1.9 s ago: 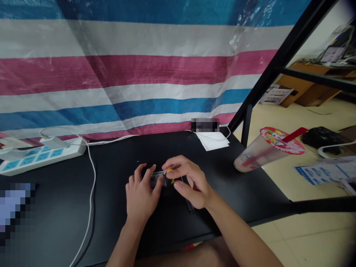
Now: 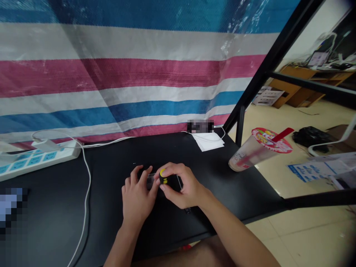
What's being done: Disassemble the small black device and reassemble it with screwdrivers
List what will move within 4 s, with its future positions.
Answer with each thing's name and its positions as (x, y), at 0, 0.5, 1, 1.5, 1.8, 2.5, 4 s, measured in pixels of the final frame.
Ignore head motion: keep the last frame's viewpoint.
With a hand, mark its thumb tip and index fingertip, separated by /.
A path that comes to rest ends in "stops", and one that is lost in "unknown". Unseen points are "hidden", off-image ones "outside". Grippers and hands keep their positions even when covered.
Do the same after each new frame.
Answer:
small black device with label: (152, 180) (154, 180) (153, 181) (153, 180) (154, 181) (148, 199) (139, 194)
yellow and black screwdriver: (164, 177) (167, 176) (167, 174) (167, 173) (173, 171) (182, 167) (157, 157)
left hand: (152, 181)/(150, 169) (151, 181)/(151, 168) (152, 179)/(150, 169) (151, 180)/(150, 169) (154, 179)/(150, 168) (144, 192)/(140, 188) (138, 191)/(136, 187)
right hand: (163, 188)/(163, 175) (157, 189)/(164, 174) (164, 185)/(167, 176) (165, 186)/(165, 176) (175, 171)/(179, 159) (183, 153)/(188, 145) (134, 165)/(134, 165)

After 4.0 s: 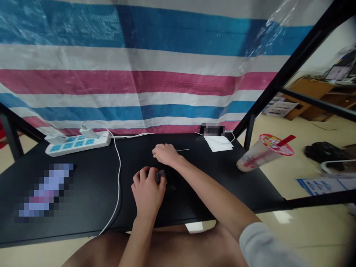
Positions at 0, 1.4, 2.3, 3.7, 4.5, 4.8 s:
small black device with label: (160, 178) (165, 180) (165, 180) (167, 171) (171, 169) (170, 169)
yellow and black screwdriver: (174, 151) (193, 203) (193, 203) (184, 155) (184, 161) (180, 160)
left hand: (160, 176)/(157, 173) (166, 177)/(162, 171) (166, 177)/(162, 171) (168, 168)/(165, 162) (171, 166)/(170, 161) (170, 166)/(170, 160)
right hand: (154, 155)/(154, 156) (175, 185)/(176, 186) (172, 187)/(174, 186) (185, 142)/(194, 140) (174, 163)/(178, 161) (181, 164)/(179, 156)

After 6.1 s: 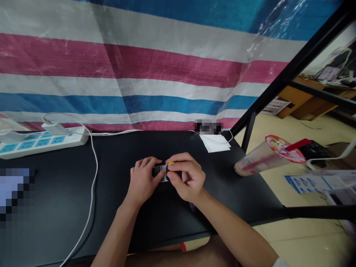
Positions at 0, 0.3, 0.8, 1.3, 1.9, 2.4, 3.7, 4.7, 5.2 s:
yellow and black screwdriver: (170, 168) (172, 173) (174, 167) (171, 173) (175, 171) (177, 170) (176, 171) (172, 169) (177, 169)
right hand: (170, 173)/(170, 168) (178, 177)/(174, 172) (179, 176)/(175, 171) (176, 180)/(175, 174) (180, 177)/(178, 173) (179, 174)/(179, 172) (177, 178)/(180, 176) (178, 171)/(177, 169) (175, 178)/(180, 172)

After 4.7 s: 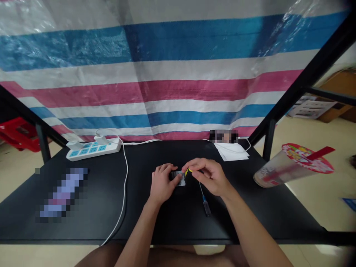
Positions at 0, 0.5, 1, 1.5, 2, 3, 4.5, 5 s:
yellow and black screwdriver: (187, 171) (191, 172) stops
right hand: (192, 173)/(192, 172) (190, 179)/(194, 174) (190, 182)/(195, 174) stops

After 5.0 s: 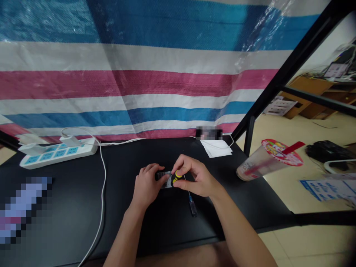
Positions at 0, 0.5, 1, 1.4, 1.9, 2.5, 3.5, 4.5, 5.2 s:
right hand: (175, 186)/(180, 178) (174, 185)/(180, 177) (173, 191)/(180, 184) (175, 188)/(178, 184) (178, 183)/(179, 181) (175, 187)/(178, 183) (177, 190)/(179, 183) (174, 190)/(177, 186) (172, 188)/(178, 182)

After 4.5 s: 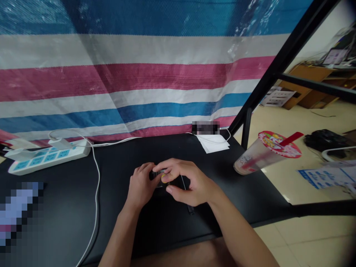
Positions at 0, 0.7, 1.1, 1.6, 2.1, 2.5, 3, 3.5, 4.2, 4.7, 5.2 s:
yellow and black screwdriver: (165, 178) (166, 178) (165, 178) (167, 177) (165, 179) (163, 178) (166, 175) (166, 170) (180, 145) (173, 144) (166, 153)
left hand: (155, 175)/(157, 167) (157, 173)/(158, 168) (157, 174)/(157, 167) (157, 175)/(158, 168) (155, 175)/(157, 169) (156, 174)/(158, 167) (157, 174)/(158, 168) (158, 174)/(158, 165) (166, 178)/(159, 165) (158, 168)/(156, 161) (162, 171)/(162, 166)
right hand: (166, 190)/(168, 186) (164, 188)/(170, 182) (168, 184)/(167, 181) (162, 189)/(170, 182) (165, 188)/(164, 184) (162, 189)/(165, 184) (163, 187)/(167, 182) (165, 181)/(164, 169) (191, 136)/(193, 146) (175, 146)/(178, 150) (168, 156)/(164, 152)

